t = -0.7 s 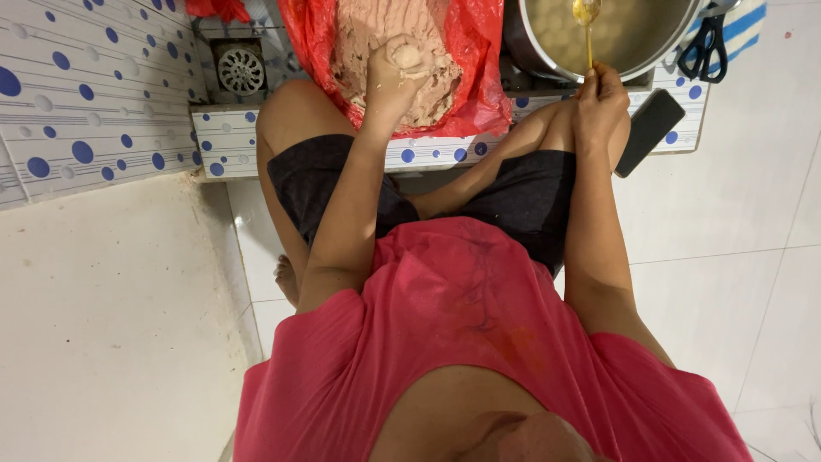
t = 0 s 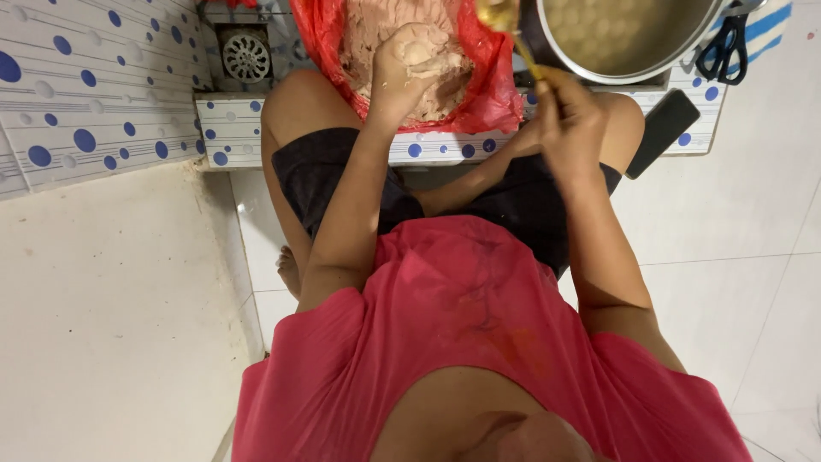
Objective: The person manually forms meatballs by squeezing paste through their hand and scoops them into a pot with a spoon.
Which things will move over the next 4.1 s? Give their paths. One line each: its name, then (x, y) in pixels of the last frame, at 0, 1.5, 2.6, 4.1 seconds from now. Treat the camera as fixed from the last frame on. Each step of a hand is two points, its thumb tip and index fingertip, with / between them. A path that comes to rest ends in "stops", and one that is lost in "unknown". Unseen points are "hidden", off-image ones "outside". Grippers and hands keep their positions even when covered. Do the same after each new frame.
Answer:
gold spoon: (521, 45) (551, 42) (518, 52) (592, 69)
handful of meat paste: (414, 53) (413, 55) (405, 48) (397, 62)
left hand: (455, 61)/(436, 37) (413, 70)/(421, 68) (429, 51)/(402, 60) (428, 69)/(414, 58)
right hand: (544, 85)/(539, 70) (567, 67)/(568, 91) (543, 86)/(533, 78) (601, 97)/(594, 91)

